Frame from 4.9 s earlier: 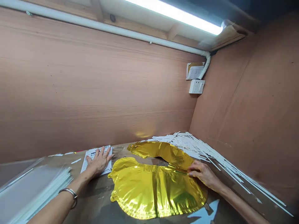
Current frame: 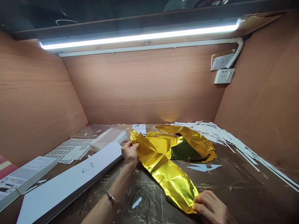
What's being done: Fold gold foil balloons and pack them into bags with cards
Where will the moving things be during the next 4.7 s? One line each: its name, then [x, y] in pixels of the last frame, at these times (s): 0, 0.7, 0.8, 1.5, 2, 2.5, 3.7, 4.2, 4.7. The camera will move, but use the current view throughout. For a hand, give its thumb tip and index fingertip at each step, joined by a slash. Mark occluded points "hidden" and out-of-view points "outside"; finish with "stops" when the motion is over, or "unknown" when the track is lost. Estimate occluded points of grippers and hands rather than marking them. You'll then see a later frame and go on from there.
gold foil balloon: [164, 173] [174, 179] [171, 175] [162, 177] [163, 178] [166, 169] [164, 170] [163, 170] [165, 167]
left hand: [139, 143]/[138, 142] [181, 200]/[175, 202] [182, 204]/[176, 199] [166, 193]/[168, 187] [170, 202]/[169, 188] [168, 197]/[171, 173] [154, 168]/[154, 167] [161, 185]/[164, 173] [159, 171]/[161, 171]
right hand: [202, 209]/[194, 210] [200, 203]/[192, 203] [192, 188]/[187, 190] [153, 173]/[156, 172] [153, 166]/[155, 166] [170, 194]/[165, 193] [175, 173]/[174, 173] [173, 172]/[172, 171] [170, 167]/[171, 158]

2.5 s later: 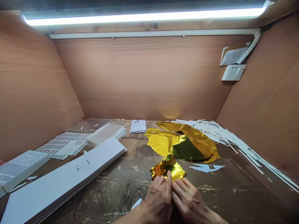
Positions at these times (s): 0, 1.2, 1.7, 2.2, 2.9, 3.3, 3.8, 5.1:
gold foil balloon: [168, 170] [166, 169] [164, 169] [167, 167] [158, 178] hidden hidden [176, 168]
printed packaging card: [70, 175] [70, 175] [70, 175] [70, 175] [70, 175] [74, 175] [66, 175] [152, 188]
left hand: [170, 199]/[173, 174] [155, 167]/[155, 166] [162, 186]/[165, 172] [160, 171]/[162, 170] [156, 171]/[153, 170] [91, 184]/[88, 164] [81, 174]/[87, 176] [146, 204]/[151, 191]
right hand: [173, 197]/[167, 195] [176, 173]/[176, 173] [174, 172]/[174, 171] [173, 168]/[173, 158] [164, 175]/[168, 180] unknown

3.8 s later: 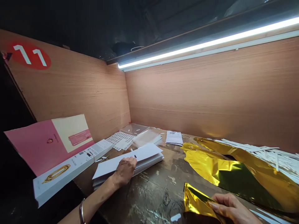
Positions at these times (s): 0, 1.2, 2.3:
gold foil balloon: hidden [229, 195] [212, 212]
printed packaging card: [128, 161] [201, 202] outside
left hand: [134, 165]/[136, 168] [191, 218]/[195, 208] [198, 189]/[197, 176]

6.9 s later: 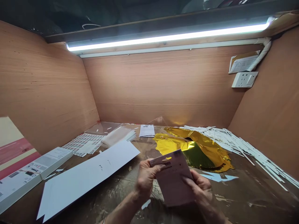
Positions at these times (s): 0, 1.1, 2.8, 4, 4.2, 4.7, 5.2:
printed packaging card: [173, 179] [171, 178] [165, 170] [162, 167] [163, 170] stops
clear plastic bag: [172, 180] [171, 178] [165, 173] [163, 169] [164, 173] [165, 175] [164, 177]
left hand: [166, 165]/[167, 161] [161, 177]/[165, 175] [161, 189]/[171, 176] [173, 184]/[169, 179] [172, 174]/[168, 162] [172, 176]/[169, 163] [172, 188]/[172, 178]
right hand: [183, 177]/[178, 173] [181, 182]/[177, 187] [257, 154]/[257, 156] [181, 182]/[178, 183] [184, 190]/[180, 191] [195, 215]/outside [236, 191]/[219, 177]

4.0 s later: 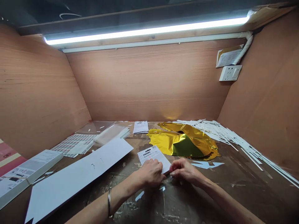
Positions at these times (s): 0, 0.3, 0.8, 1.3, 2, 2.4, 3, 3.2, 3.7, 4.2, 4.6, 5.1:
gold foil balloon: [185, 142] [185, 142] [185, 142] [185, 142] [185, 142] [185, 142] [185, 142] [185, 142] [185, 142] [185, 142] [185, 144] [193, 138]
printed packaging card: [154, 160] [155, 163] [156, 164] [154, 164] [154, 166] [158, 158] [144, 132] [140, 126] stops
clear plastic bag: [155, 162] [156, 166] [157, 168] [155, 169] [155, 167] [158, 159] [144, 133] [140, 126] stops
left hand: [164, 175]/[161, 171] [163, 166]/[161, 155] [164, 168]/[162, 156] [162, 178]/[164, 169] [152, 182]/[155, 187] [147, 172]/[148, 165] [139, 140]/[138, 138] [136, 129]/[135, 128] [149, 126]/[148, 124] [172, 122]/[167, 126] [192, 138]/[190, 139] [194, 137]/[194, 137]
right hand: [172, 172]/[169, 173] [174, 180]/[171, 181] [184, 200]/[188, 207] [219, 175]/[206, 165] [169, 173]/[169, 167] [167, 171]/[168, 171] [152, 138]/[153, 141] [146, 128]/[148, 130] [155, 125]/[156, 124] [200, 134]/[197, 131] [215, 135]/[213, 135] [206, 128]/[204, 130]

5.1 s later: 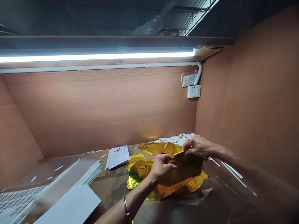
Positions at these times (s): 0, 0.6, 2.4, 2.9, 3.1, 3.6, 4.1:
gold foil balloon: [175, 169] [138, 161] [159, 217] [160, 220] [159, 217] outside outside
left hand: [176, 167]/[176, 166] [135, 158]/[135, 158] [111, 183]/[117, 182] unknown

